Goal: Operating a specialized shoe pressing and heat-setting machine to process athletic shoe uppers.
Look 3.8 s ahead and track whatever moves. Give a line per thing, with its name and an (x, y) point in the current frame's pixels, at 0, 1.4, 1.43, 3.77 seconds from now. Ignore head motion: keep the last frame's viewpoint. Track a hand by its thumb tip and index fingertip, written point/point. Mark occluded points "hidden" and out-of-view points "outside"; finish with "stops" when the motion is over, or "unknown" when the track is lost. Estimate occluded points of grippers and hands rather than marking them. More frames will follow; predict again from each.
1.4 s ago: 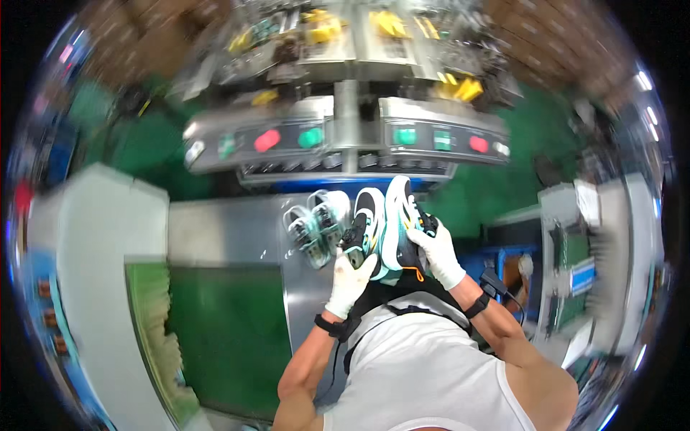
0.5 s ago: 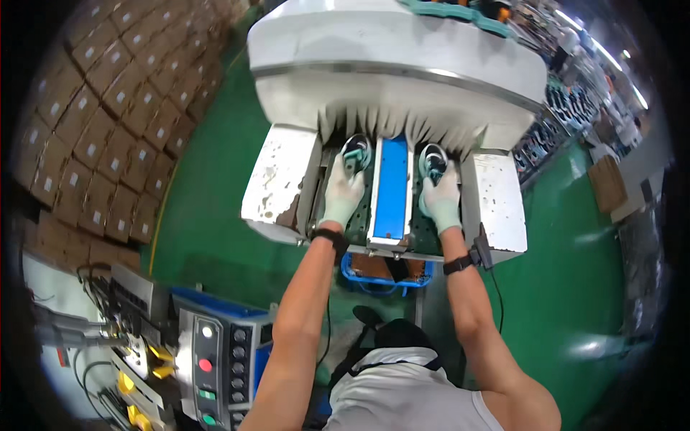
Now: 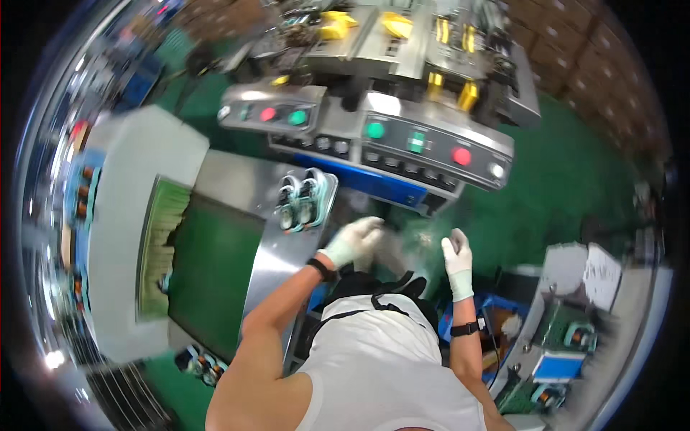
black, white and mint sneaker: hidden (379, 64) (379, 64) (250, 207)
left hand: (375, 236)/(378, 225) (177, 263)/(173, 263) (177, 263)/(173, 263) (228, 237)/(227, 237)
right hand: (446, 241)/(457, 230) (296, 201)/(308, 180) (296, 201)/(306, 175) (426, 73)/(432, 80)

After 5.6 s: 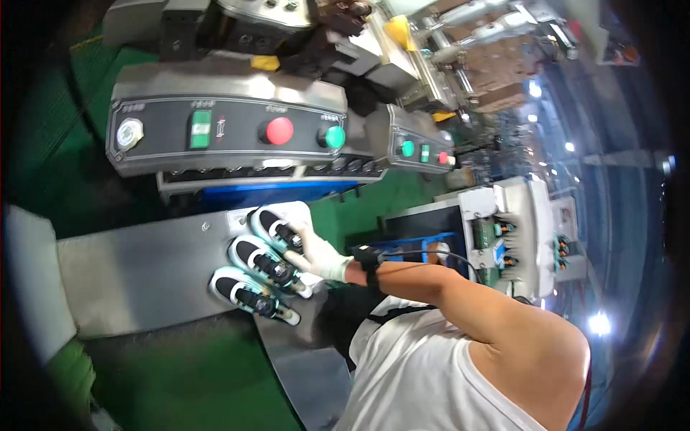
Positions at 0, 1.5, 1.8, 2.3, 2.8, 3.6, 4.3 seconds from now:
black, white and mint sneaker: (252, 295) (252, 295) (252, 295) (252, 295) (252, 295) (252, 295) (297, 326)
black, white and mint sneaker: hidden outside (201, 20) (212, 88) (292, 359) (341, 374) outside
black, white and mint sneaker: hidden (445, 103) (422, 81) (371, 41) (241, 12) outside outside
left hand: (97, 413)/(99, 419) outside (221, 10)/outside (235, 99)/(161, 65) (283, 354)/(257, 378) (301, 306)/(280, 326) (291, 372)/(267, 378)
right hand: (289, 255)/(292, 224) (482, 100)/(429, 87) unknown

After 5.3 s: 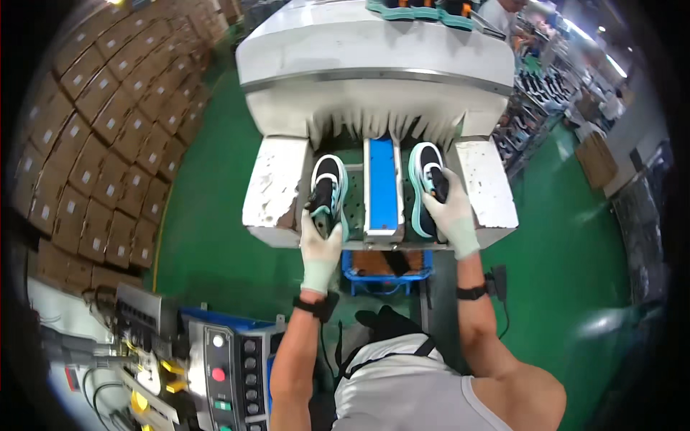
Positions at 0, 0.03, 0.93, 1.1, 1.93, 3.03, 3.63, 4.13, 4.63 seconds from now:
black, white and mint sneaker: (428, 189) (433, 182) hidden hidden hidden (452, 118) (452, 118) (452, 118) hidden
black, white and mint sneaker: (126, 353) (126, 353) (126, 353) (126, 353) (126, 353) (126, 353) (157, 359) outside outside
black, white and mint sneaker: (328, 194) (337, 179) hidden hidden hidden (368, 117) (368, 117) (368, 117) hidden
black, white and mint sneaker: hidden hidden outside outside hidden (252, 413) (262, 356) (155, 373) (146, 346)
left hand: (341, 228)/(317, 211) (346, 208)/(319, 189) outside outside outside outside (161, 360)/(164, 361) outside outside
right hand: (428, 197)/(444, 174) (431, 185)/(447, 163) (321, 398)/(308, 386) (318, 415)/(310, 403) outside/(282, 426) outside/(242, 428) (235, 379)/(235, 352) (158, 365)/(158, 357) (150, 325)/(152, 315)

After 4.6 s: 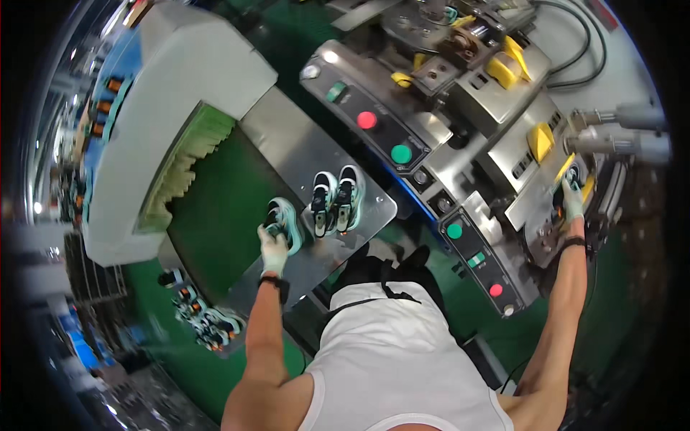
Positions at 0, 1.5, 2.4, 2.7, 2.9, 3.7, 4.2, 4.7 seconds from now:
black, white and mint sneaker: hidden hidden (419, 26) (419, 26) (410, 28) (315, 68) (260, 242) (282, 233)
black, white and mint sneaker: (570, 185) hidden (581, 170) (581, 170) (581, 170) hidden hidden hidden
black, white and mint sneaker: hidden (204, 164) (315, 179) (421, 143) (482, 173) (411, 51) (431, 49) (414, 35)
left hand: (281, 235)/(264, 225) (214, 151)/(210, 155) (291, 192)/(305, 157) (408, 58)/(420, 41) (398, 35)/(395, 19) (297, 81)/(288, 59) (266, 252)/(245, 248) (297, 244)/(282, 246)
right hand: (564, 177)/(565, 180) (364, 206)/(381, 189) (317, 214)/(316, 189) (434, 188)/(420, 154) (472, 225)/(468, 179) (424, 56)/(425, 55) (419, 43)/(431, 47) (406, 56)/(424, 39)

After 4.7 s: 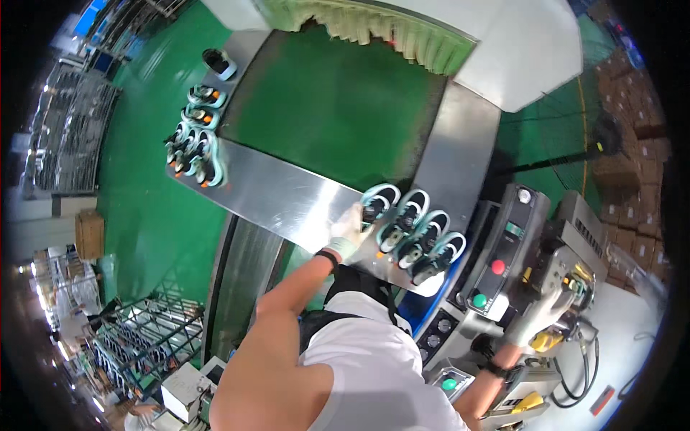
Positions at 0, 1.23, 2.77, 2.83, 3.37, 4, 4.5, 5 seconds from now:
black, white and mint sneaker: (403, 221) (391, 343) hidden hidden hidden hidden (213, 425) (213, 425)
black, white and mint sneaker: (376, 205) (409, 307) hidden hidden hidden outside stops
black, white and mint sneaker: hidden hidden (324, 42) (324, 42) (338, 56) (368, 92) (414, 162) (469, 422)
left hand: (372, 225)/(363, 209) (382, 298)/(400, 289) (341, 128)/(342, 125) (321, 122)/(323, 118) (320, 57)/(319, 49) unknown
right hand: (561, 289)/(571, 291) (382, 342)/(381, 340) (382, 328)/(397, 330) (392, 309)/(407, 312) (421, 234)/(442, 239) (433, 228)/(444, 238) (428, 207)/(445, 212) (444, 364)/(448, 352)

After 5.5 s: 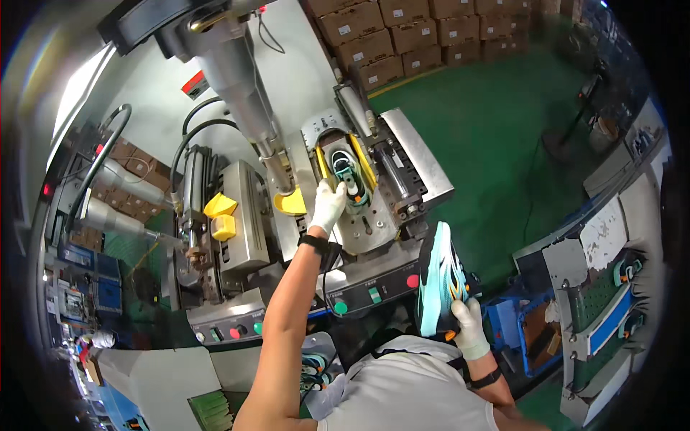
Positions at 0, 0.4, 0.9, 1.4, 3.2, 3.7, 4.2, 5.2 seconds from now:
black, white and mint sneaker: (348, 178) (329, 180) (307, 339) (315, 401) (309, 389) stops
black, white and mint sneaker: hidden hidden hidden hidden (204, 247) (204, 247) (204, 247) (189, 264)
black, white and mint sneaker: (442, 280) (424, 253) (331, 169) (342, 169) hidden hidden (333, 142) (333, 142)
black, white and mint sneaker: hidden hidden hidden hidden hidden (269, 400) (255, 388) (256, 277)
left hand: (343, 182)/(328, 181) (319, 176)/(322, 178) (292, 364)/(292, 358) (324, 402)/(319, 404) (257, 415)/(255, 417) (279, 421)/(275, 411) (204, 382)/(205, 357) (189, 275)/(179, 270)
right hand: (455, 303)/(445, 291) (446, 291)/(445, 265) (351, 180)/(366, 166) (363, 151)/(367, 147) (316, 370)/(306, 352) (297, 385)/(301, 378) (285, 373)/(277, 370) (261, 289)/(265, 275)

